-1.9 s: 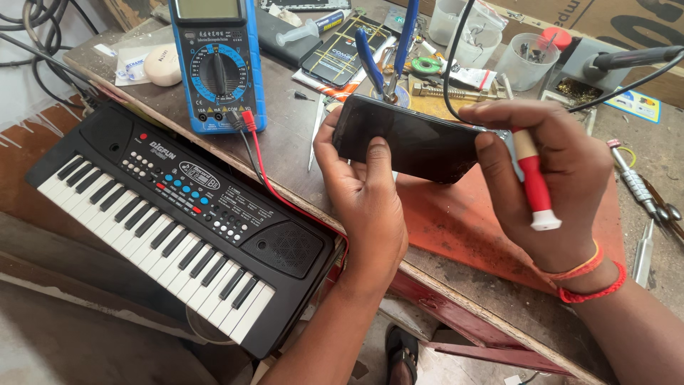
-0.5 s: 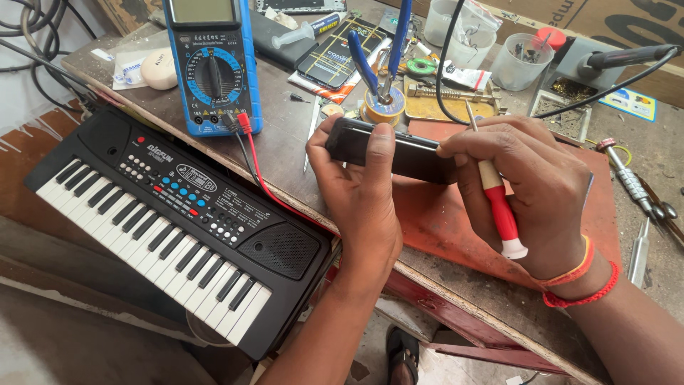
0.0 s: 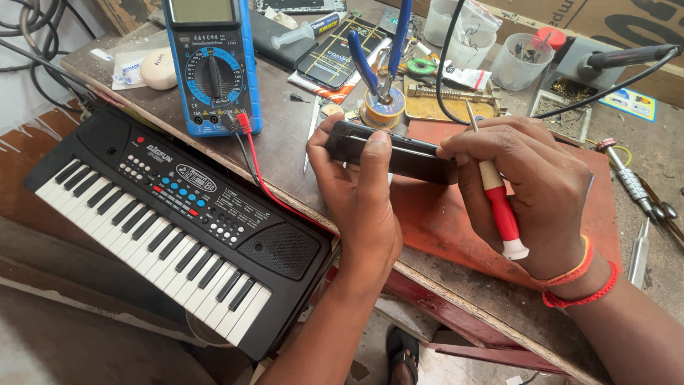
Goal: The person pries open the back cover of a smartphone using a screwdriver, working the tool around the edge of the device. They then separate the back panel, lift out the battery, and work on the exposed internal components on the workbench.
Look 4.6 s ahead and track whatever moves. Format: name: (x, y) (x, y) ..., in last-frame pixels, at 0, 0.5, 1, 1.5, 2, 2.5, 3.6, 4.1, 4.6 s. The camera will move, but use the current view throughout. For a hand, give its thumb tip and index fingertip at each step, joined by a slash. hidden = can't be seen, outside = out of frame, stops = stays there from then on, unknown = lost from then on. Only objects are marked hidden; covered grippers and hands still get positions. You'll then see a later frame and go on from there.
black smartphone: (406, 156) (408, 160) (411, 168) (406, 166) (412, 152) (403, 178) (404, 188) stops
red and white handled screwdriver: (494, 187) (562, 181) (487, 189) (466, 196) (478, 190) (556, 223) (519, 201) (506, 216) (490, 239)
left hand: (377, 139)/(344, 115) (377, 148)/(342, 117) (375, 157)/(343, 120) (368, 145)/(345, 119) (381, 153)/(353, 109) (359, 157)/(337, 125) (368, 168)/(349, 119) stops
right hand: (459, 146)/(452, 144) (522, 138)/(533, 118) (424, 189)/(448, 142) (424, 186)/(433, 165) (428, 179)/(448, 162) (462, 182)/(478, 158) (468, 186)/(479, 176) (448, 201)/(466, 195) (434, 207)/(460, 208)

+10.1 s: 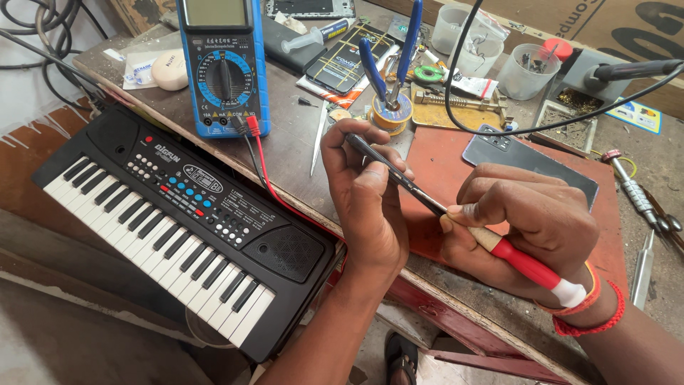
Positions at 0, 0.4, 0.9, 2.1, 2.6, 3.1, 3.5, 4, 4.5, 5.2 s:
black smartphone: (415, 191) (414, 191) (414, 191) (414, 190) (416, 190) (414, 188) (411, 193) (414, 187) (410, 170) (414, 162)
red and white handled screwdriver: (497, 246) (497, 245) (497, 246) (497, 245) (536, 251) (513, 224) (524, 219) (537, 231) (481, 235) (485, 213)
left hand: (379, 170)/(362, 128) (379, 170)/(361, 127) (378, 169)/(361, 127) (379, 170)/(362, 127) (381, 171)/(361, 129) (381, 172)/(359, 127) (378, 168)/(356, 128) (378, 162)/(351, 129) (383, 149)/(352, 129) (385, 146)/(354, 129)
right hand: (442, 220)/(475, 223) (442, 219)/(476, 222) (442, 220)/(475, 221) (440, 221)/(473, 222) (489, 222)/(510, 187) (470, 213)/(491, 168) (487, 208)/(474, 157) (507, 184)/(470, 163) (441, 180)/(459, 183) (439, 174)/(471, 181)

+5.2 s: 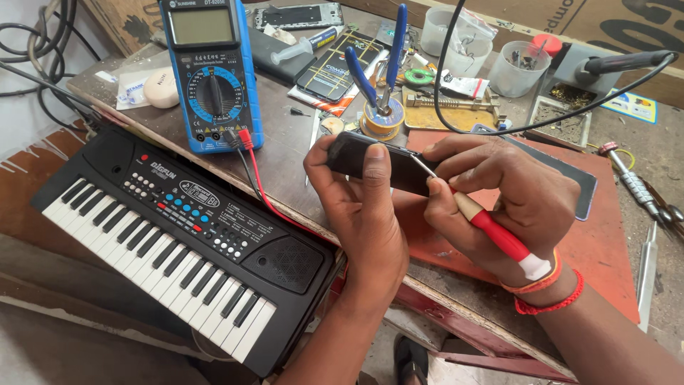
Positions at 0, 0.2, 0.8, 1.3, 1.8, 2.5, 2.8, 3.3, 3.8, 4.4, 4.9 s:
red and white handled screwdriver: (478, 217) (478, 217) (470, 227) (470, 227) (482, 219) (510, 212) (518, 204) (494, 212) stops
left hand: (375, 154)/(344, 138) (373, 155)/(341, 138) (368, 160)/(340, 149) (366, 161)/(339, 149) (367, 163)/(339, 150) (371, 165)/(339, 150) (371, 165)/(339, 150) (367, 162)/(337, 149) (367, 164)/(338, 151) (367, 164)/(336, 150) (389, 177)/(340, 147)
right hand: (430, 180)/(462, 186) (429, 178)/(460, 186) (416, 187)/(465, 207) (416, 185)/(465, 205) (424, 186)/(468, 201) (453, 179)/(495, 192) (460, 170)/(500, 187) (436, 185)/(478, 196) (435, 186)/(476, 196) (430, 185)/(467, 196) (433, 179)/(476, 194)

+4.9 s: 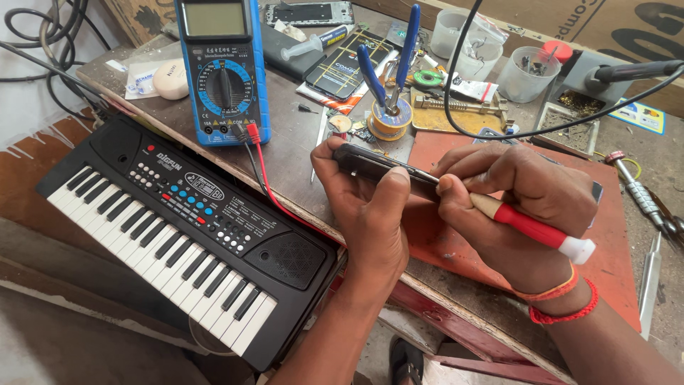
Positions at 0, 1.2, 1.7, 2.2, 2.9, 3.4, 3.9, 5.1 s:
black smartphone: (413, 180) (414, 183) (418, 174) (424, 173) (440, 166) (451, 169) (460, 172) (448, 175)
red and white handled screwdriver: (499, 212) (496, 216) (508, 205) (506, 207) (509, 174) (513, 174) (521, 179) (524, 201)
left hand: (397, 176)/(349, 144) (400, 181)/(352, 146) (415, 166)/(362, 129) (408, 148)/(364, 117) (438, 167)/(387, 105) (468, 190)/(423, 107) (476, 199)/(436, 109) (470, 204)/(443, 138)
right hand: (442, 179)/(485, 196) (440, 185)/(483, 202) (453, 173)/(496, 190) (449, 170)/(489, 183) (471, 172)/(443, 143) (473, 195)/(447, 142) (508, 206)/(464, 155) (491, 214)/(468, 171)

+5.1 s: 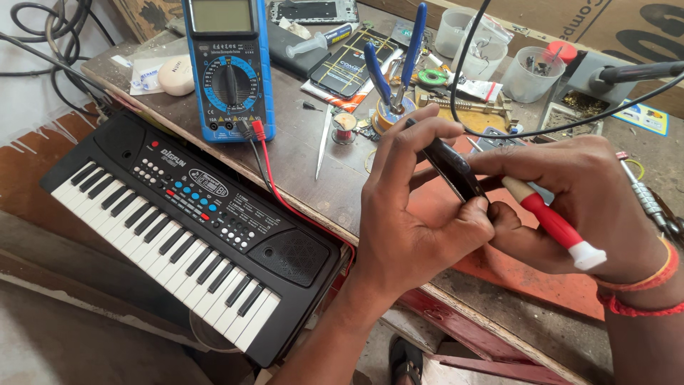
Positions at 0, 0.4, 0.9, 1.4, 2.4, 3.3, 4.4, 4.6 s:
black smartphone: (455, 173) (439, 182) (437, 181) (435, 185) (436, 183) (433, 185) (453, 190) (452, 189)
red and white handled screwdriver: (530, 200) (510, 211) (512, 212) (507, 217) (500, 188) (498, 221) (516, 219) (511, 215)
left hand: (477, 202)/(452, 136) (458, 202)/(429, 145) (455, 202)/(428, 147) (451, 206)/(417, 154) (433, 196)/(404, 138) (446, 208)/(420, 147) (499, 222)/(407, 117) (507, 229)/(402, 126)
right hand: (497, 213)/(474, 169) (477, 220)/(457, 173) (476, 213)/(455, 171) (465, 224)/(451, 179) (466, 208)/(439, 155) (453, 242)/(447, 177) (460, 239)/(453, 147) (466, 236)/(446, 142)

